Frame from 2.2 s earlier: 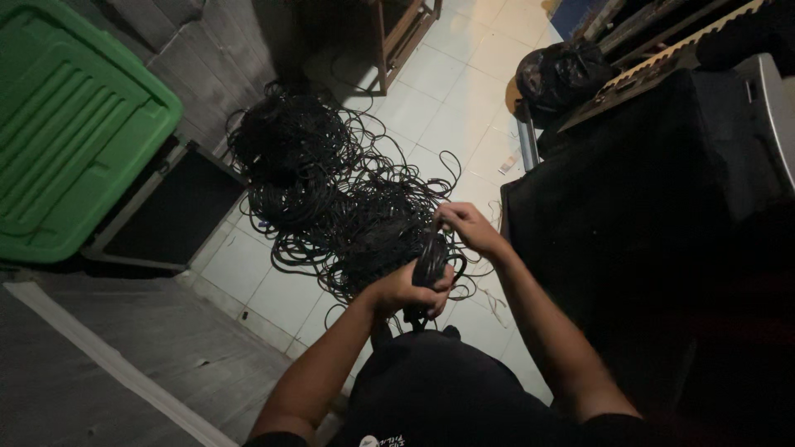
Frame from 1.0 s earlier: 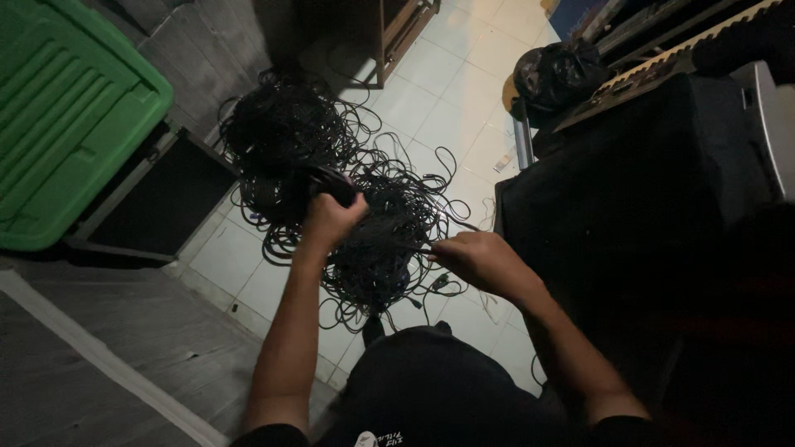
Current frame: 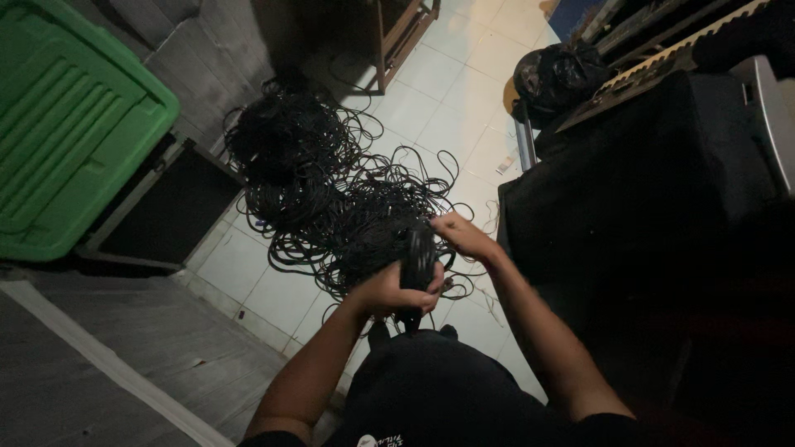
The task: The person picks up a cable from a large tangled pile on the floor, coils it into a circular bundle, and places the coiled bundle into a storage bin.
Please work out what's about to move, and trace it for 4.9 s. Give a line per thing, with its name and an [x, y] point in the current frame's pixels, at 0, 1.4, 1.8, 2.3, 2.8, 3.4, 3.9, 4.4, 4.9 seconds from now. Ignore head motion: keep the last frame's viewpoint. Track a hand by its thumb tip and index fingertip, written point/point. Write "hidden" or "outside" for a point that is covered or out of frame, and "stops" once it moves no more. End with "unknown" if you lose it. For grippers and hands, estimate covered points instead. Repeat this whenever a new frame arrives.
coiled black cable: [417, 267] [412, 257] [410, 263] [340, 225] [294, 193] [395, 257] [394, 260] [369, 247] [318, 211]
left hand: [428, 303]/[427, 290] [429, 292]/[427, 283] [420, 294]/[423, 286] [332, 233]/[341, 224] [344, 193]/[337, 178] [419, 278]/[410, 267] [397, 279]/[403, 274] [351, 250]/[364, 243] [317, 204]/[316, 193]
right hand: [426, 219]/[440, 241] [442, 228]/[444, 218] [431, 218]/[425, 230] [412, 253]/[411, 249] [432, 271]/[425, 263] [434, 248]/[434, 225] [427, 223]/[430, 230] [406, 234]/[408, 244] [400, 254]/[411, 262]

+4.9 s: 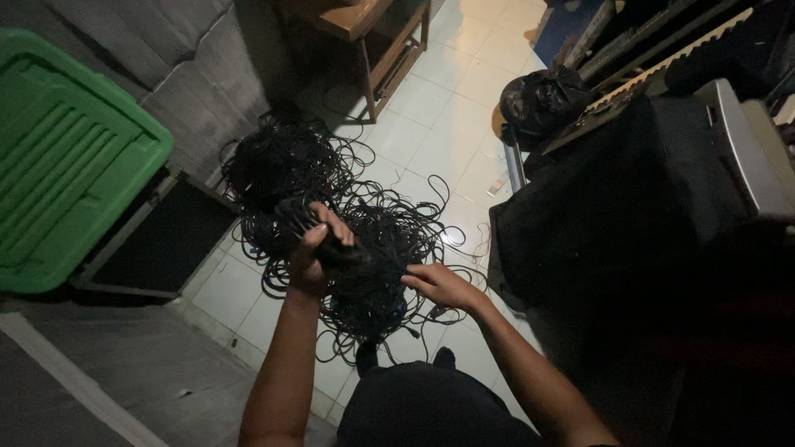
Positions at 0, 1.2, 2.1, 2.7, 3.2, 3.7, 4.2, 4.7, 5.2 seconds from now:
coiled black cable: [323, 236] [307, 208] [426, 289] [390, 267] [345, 228] [302, 205] [394, 273] [405, 280] [402, 281]
left hand: [320, 229]/[321, 219] [312, 182]/[311, 185] [433, 318]/[439, 305] [385, 284]/[389, 272] [344, 220]/[344, 213] [349, 206]/[343, 184] [423, 277]/[409, 268] [401, 287]/[411, 286] [397, 290]/[404, 286]
right hand: [403, 280]/[415, 289] [417, 309]/[426, 311] [446, 243]/[447, 240] [428, 247]/[426, 264] [409, 294]/[416, 275] [416, 299]/[426, 287] [455, 238]/[457, 229] [440, 245]/[430, 233] [423, 251]/[415, 244]

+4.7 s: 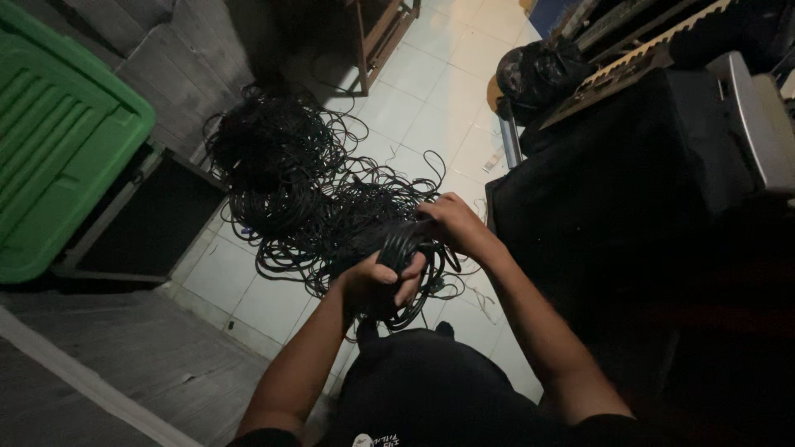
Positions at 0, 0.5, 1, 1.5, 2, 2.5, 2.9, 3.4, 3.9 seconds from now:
coiled black cable: [397, 267] [395, 268] [373, 237] [364, 237] [380, 238] [390, 247] [332, 208] [332, 176] [427, 250]
left hand: [395, 278]/[405, 274] [391, 282]/[398, 275] [370, 244]/[377, 235] [345, 244]/[355, 230] [377, 239]/[386, 232] [386, 242]/[396, 235] [329, 194]/[330, 189] [371, 183]/[364, 192] [425, 238]/[449, 244]
right hand: [432, 228]/[421, 216] [414, 234]/[406, 228] [419, 229]/[420, 213] [451, 196]/[448, 211] [439, 204]/[419, 209] [401, 238]/[399, 207] [403, 249]/[401, 241] [431, 263]/[426, 249] [452, 216]/[460, 199]

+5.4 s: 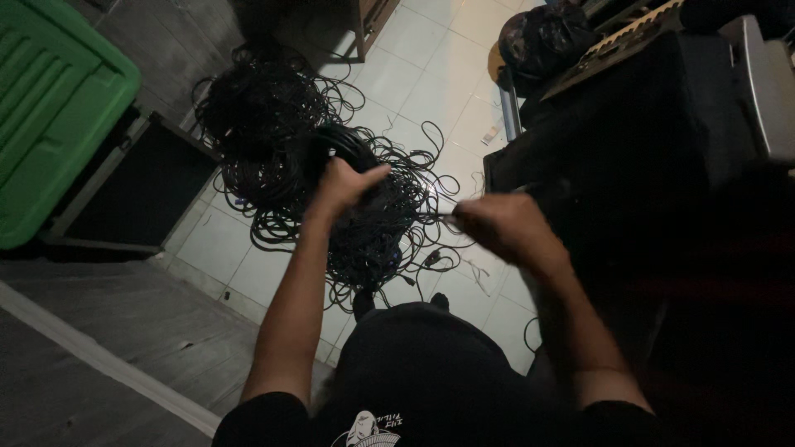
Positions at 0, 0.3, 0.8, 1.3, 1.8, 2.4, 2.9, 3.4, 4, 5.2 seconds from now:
coiled black cable: [342, 159] [410, 220] [419, 247] [347, 198] [290, 166] [402, 214] [424, 237] [416, 232] [416, 229] [419, 211]
left hand: [383, 172]/[369, 175] [428, 223]/[424, 210] [426, 260]/[442, 252] [343, 198]/[351, 187] [302, 149]/[296, 141] [417, 196]/[421, 205] [410, 231]/[433, 247] [371, 204]/[401, 224] [377, 204]/[404, 220] [413, 206]/[398, 185]
right hand: [453, 222]/[454, 216] [472, 175]/[477, 163] [447, 173]/[451, 178] [430, 200]/[432, 218] [418, 260]/[425, 263] [461, 210]/[435, 195] [425, 190]/[417, 188] [444, 164]/[414, 188] [439, 222]/[409, 187] [429, 198]/[419, 184]

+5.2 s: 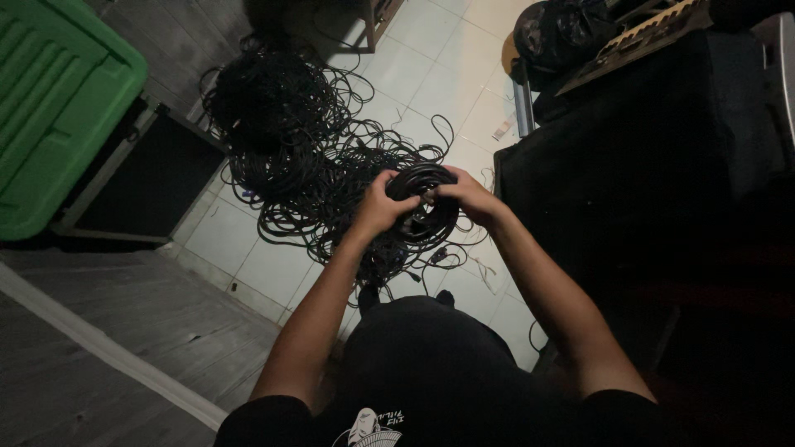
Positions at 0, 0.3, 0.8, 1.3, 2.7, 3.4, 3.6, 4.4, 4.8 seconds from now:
coiled black cable: [422, 205] [421, 202] [420, 204] [422, 200] [436, 195] [441, 181] [439, 170] [429, 119] [437, 80]
left hand: [417, 200]/[402, 178] [414, 195]/[408, 175] [415, 195]/[412, 183] [415, 192]/[410, 183] [432, 188]/[425, 177] [430, 187]/[420, 168] [430, 176]/[418, 156] [410, 116]/[400, 100] [422, 76]/[413, 62]
right hand: [433, 192]/[423, 177] [441, 194]/[431, 163] [435, 206]/[431, 153] [436, 195]/[439, 174] [456, 171]/[472, 152] [453, 162]/[456, 155] [454, 153]/[459, 140] [439, 96]/[441, 87] [444, 54]/[445, 44]

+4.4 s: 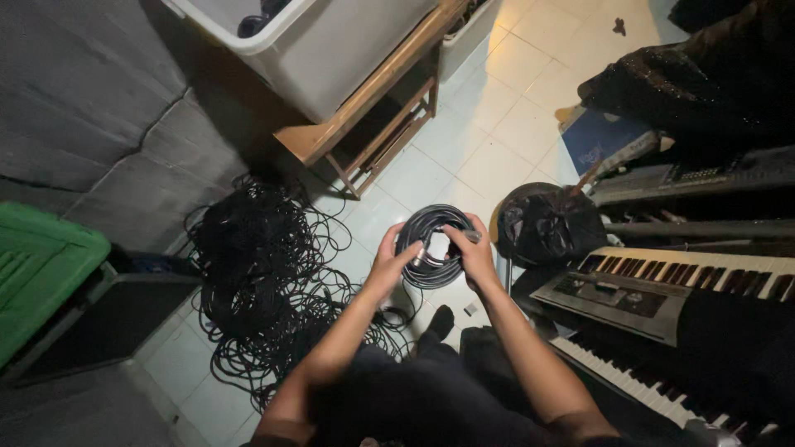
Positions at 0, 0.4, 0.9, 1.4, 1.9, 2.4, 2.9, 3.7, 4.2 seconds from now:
coiled black cable: [436, 246] [449, 215] [471, 183] [499, 92] outside outside [428, 32] [398, 51] [398, 51]
left hand: [419, 242]/[412, 224] [436, 211]/[430, 195] [463, 187]/[448, 166] [490, 111]/[457, 71] outside outside/[412, 8] [437, 28]/[391, 38] [469, 74]/[439, 62] [504, 137]/[475, 133]
right hand: [448, 230]/[452, 221] [458, 196]/[460, 186] [481, 165]/[484, 154] [520, 70]/[521, 38] outside outside [447, 25]/outside [468, 38]/[456, 41] [479, 104]/[459, 114]

